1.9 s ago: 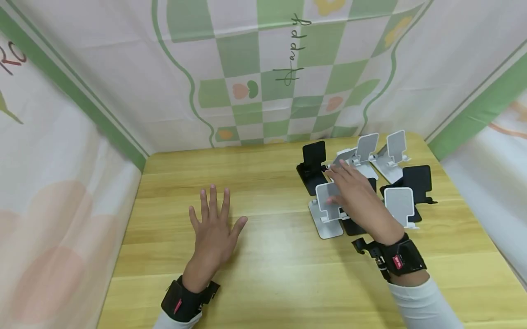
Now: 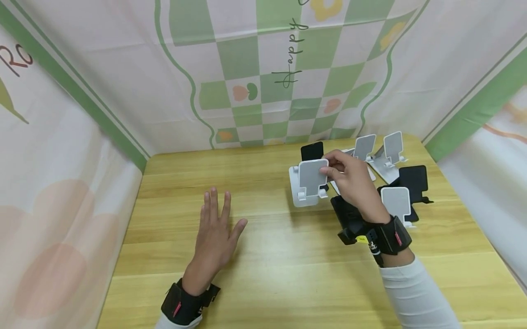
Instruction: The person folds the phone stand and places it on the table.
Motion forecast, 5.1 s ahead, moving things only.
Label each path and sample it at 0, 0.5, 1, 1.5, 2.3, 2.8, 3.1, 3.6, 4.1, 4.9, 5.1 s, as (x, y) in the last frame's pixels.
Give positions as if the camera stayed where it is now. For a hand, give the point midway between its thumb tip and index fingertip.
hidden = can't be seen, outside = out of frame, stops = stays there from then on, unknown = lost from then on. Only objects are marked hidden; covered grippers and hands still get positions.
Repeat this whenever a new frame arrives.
white folding phone stand: (309, 183) (288, 189) (269, 200) (265, 207) (262, 206) (264, 208) (266, 210) (266, 211) (268, 217) (252, 210) (248, 204)
left hand: (245, 206) (251, 201) (264, 208) (265, 218) (263, 217) (266, 220) (268, 221) (268, 221) (269, 219) (256, 210) (253, 209)
right hand: (330, 165) (309, 170) (286, 181) (277, 187) (277, 187) (276, 185) (277, 184) (276, 184) (267, 189) (261, 199) (258, 204)

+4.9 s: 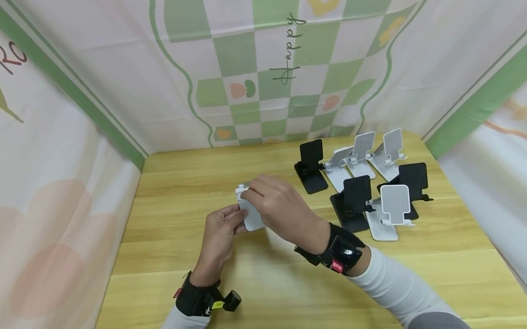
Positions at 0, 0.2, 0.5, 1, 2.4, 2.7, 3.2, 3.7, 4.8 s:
white folding phone stand: (249, 208) (244, 202) (243, 198) (242, 200) (251, 208) (251, 208) (252, 208) (250, 211) (218, 208)
left hand: (254, 209) (251, 208) (248, 207) (246, 208) (247, 209) (248, 208) (249, 209) (247, 212) (214, 210)
right hand: (259, 197) (255, 203) (253, 212) (252, 216) (269, 203) (269, 204) (269, 204) (267, 210) (291, 213)

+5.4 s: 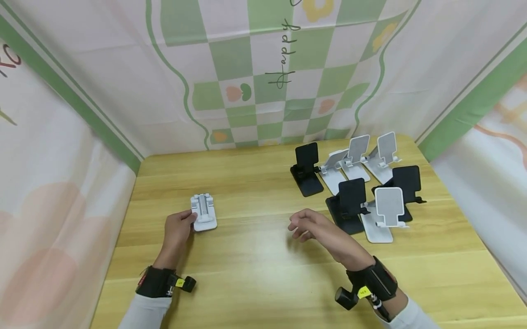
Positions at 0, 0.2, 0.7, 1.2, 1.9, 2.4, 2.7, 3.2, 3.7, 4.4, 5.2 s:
black folding phone stand: (348, 207) (348, 207) (348, 207) (348, 207) (348, 207) (348, 207) (348, 207) (348, 208) (349, 207) (328, 202) (293, 214)
left hand: (200, 214) (200, 213) (201, 214) (200, 215) (195, 204) (239, 208) (253, 216) (259, 223) (261, 224) (266, 224) (283, 216)
right hand: (301, 221) (302, 222) (302, 223) (306, 223) (346, 193) (358, 186) (357, 188) (358, 191) (360, 189) (340, 183) (305, 192)

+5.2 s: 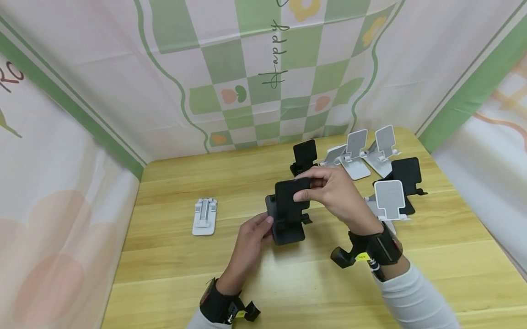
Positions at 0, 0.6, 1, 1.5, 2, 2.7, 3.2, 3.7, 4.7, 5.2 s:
black folding phone stand: (288, 211) (282, 216) (281, 217) (280, 216) (280, 215) (278, 216) (279, 215) (278, 216) (282, 219) (283, 220)
left hand: (282, 214) (284, 222) (282, 222) (281, 226) (282, 227) (282, 228) (281, 227) (281, 227) (285, 227) (286, 226)
right hand: (302, 189) (293, 194) (292, 195) (292, 195) (284, 204) (284, 205) (284, 206) (283, 206) (283, 199) (284, 196)

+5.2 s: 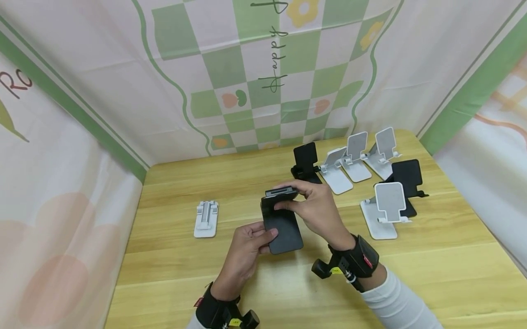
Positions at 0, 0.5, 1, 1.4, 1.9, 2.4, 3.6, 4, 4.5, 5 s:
black folding phone stand: (282, 221) (279, 221) (276, 223) (267, 220) (261, 211) (264, 210) (269, 214) (269, 215) (269, 216) (266, 217)
left hand: (286, 228) (283, 225) (282, 224) (278, 220) (270, 216) (271, 215) (266, 218) stops
right hand: (283, 198) (276, 194) (274, 196) (273, 207) (273, 218) (273, 223) (287, 212) (288, 212) (288, 214) (285, 218)

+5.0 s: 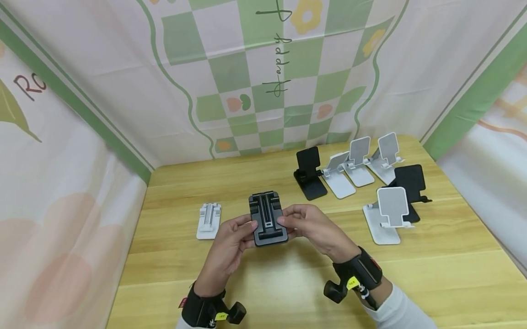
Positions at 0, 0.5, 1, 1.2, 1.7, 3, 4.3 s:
black folding phone stand: (268, 218) (255, 214) (236, 217) stops
left hand: (265, 219) (225, 223) (209, 229) (208, 230) (210, 229) (230, 232) (232, 232)
right hand: (287, 221) (275, 217) (254, 218) (251, 219) (251, 224) (315, 158) (317, 147)

